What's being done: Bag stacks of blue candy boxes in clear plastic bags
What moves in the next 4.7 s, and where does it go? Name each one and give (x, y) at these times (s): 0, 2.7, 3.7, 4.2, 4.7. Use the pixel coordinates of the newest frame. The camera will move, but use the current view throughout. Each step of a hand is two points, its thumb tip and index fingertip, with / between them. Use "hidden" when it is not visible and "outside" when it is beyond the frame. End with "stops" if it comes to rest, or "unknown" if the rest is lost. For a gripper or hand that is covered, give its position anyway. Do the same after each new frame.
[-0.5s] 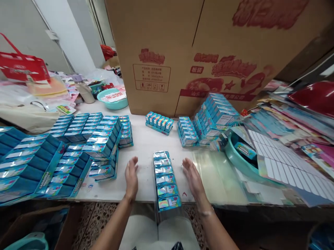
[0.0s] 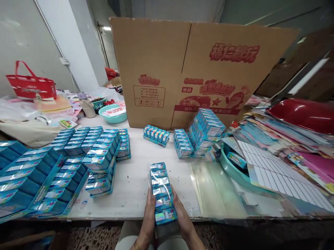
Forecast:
tray of blue candy boxes: (162, 193) (188, 132) stops
tray of blue candy boxes: (156, 135) (156, 135) (164, 174) stops
clear plastic bag: (162, 194) (188, 132) stops
clear plastic bag: hidden hidden (208, 184) (209, 184) (215, 190)
left hand: (154, 191)/(154, 182) (150, 141)/(152, 144) (157, 182)/(162, 179) unknown
right hand: (176, 194)/(170, 184) (173, 132)/(169, 133) (211, 189)/(211, 192) (210, 188)/(210, 190) (224, 187)/(224, 195)

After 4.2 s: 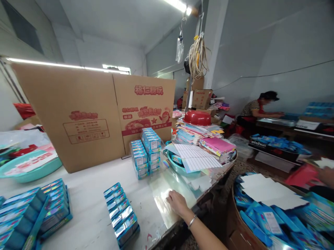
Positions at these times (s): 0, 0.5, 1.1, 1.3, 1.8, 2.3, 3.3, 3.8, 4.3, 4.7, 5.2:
tray of blue candy boxes: (121, 214) (121, 214) (121, 214) (121, 214) (121, 214) (121, 214) (123, 215) (122, 214) (131, 243) stops
clear plastic bag: (168, 194) (169, 198) (136, 247) outside outside outside outside outside outside outside outside
right hand: (170, 197)/(170, 200) (174, 190)/(176, 197) outside (138, 242)/(133, 222) (103, 213)/(113, 214) (119, 219)/(124, 222) (136, 219)/(138, 220) (135, 218)/(137, 221) outside outside (141, 249)/outside

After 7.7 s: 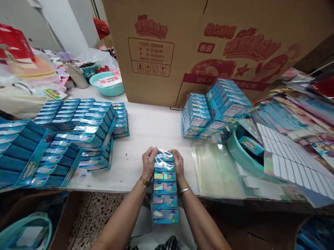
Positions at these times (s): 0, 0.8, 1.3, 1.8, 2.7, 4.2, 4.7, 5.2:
tray of blue candy boxes: (165, 187) (162, 173) (203, 89) (206, 99) stops
tray of blue candy boxes: (94, 126) (94, 126) (94, 126) (94, 126) (92, 129) (169, 169) stops
clear plastic bag: (165, 194) (162, 173) (203, 89) (206, 99) stops
clear plastic bag: hidden hidden hidden hidden hidden (212, 172) (184, 233) outside
left hand: (157, 148)/(159, 154) (152, 170)/(158, 160) (195, 73)/(210, 73) (167, 119)/(169, 116) (58, 127)/(84, 124) unknown

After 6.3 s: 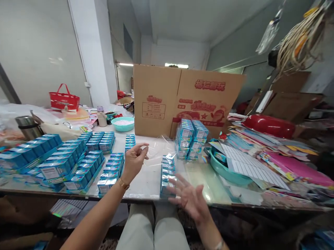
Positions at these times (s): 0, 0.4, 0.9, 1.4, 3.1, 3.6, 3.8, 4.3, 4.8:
tray of blue candy boxes: (168, 176) (168, 176) (168, 176) (168, 176) (170, 159) (168, 157) (169, 157) (169, 158) (167, 183)
clear plastic bag: (159, 161) (162, 170) (163, 182) (149, 223) (173, 141) (169, 142) (169, 146) (169, 155) (168, 186)
left hand: (149, 146)/(149, 143) (149, 148)/(148, 147) (140, 151)/(138, 152) (163, 159)/(161, 163) unknown
right hand: (196, 177)/(177, 173) (201, 180)/(178, 176) (184, 211)/(175, 224) (186, 171)/(179, 162) (178, 154)/(180, 157) unknown

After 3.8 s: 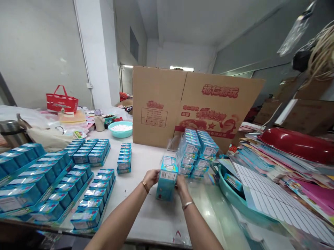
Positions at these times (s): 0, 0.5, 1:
tray of blue candy boxes: (168, 179) (168, 179) (164, 217)
clear plastic bag: (169, 165) (168, 177) (164, 230)

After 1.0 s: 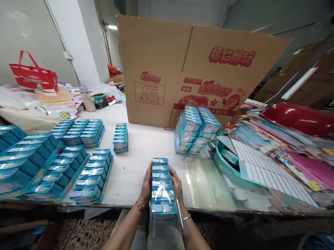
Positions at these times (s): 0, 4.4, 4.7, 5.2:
tray of blue candy boxes: (162, 190) (214, 109) stops
tray of blue candy boxes: (93, 176) hidden (117, 179) (141, 177)
clear plastic bag: (163, 200) (214, 109) stops
clear plastic bag: hidden (198, 183) (198, 181) (188, 190)
right hand: (170, 174)/(168, 167) (198, 184)/(201, 189) (201, 182)/(201, 186) (183, 194)/(181, 200)

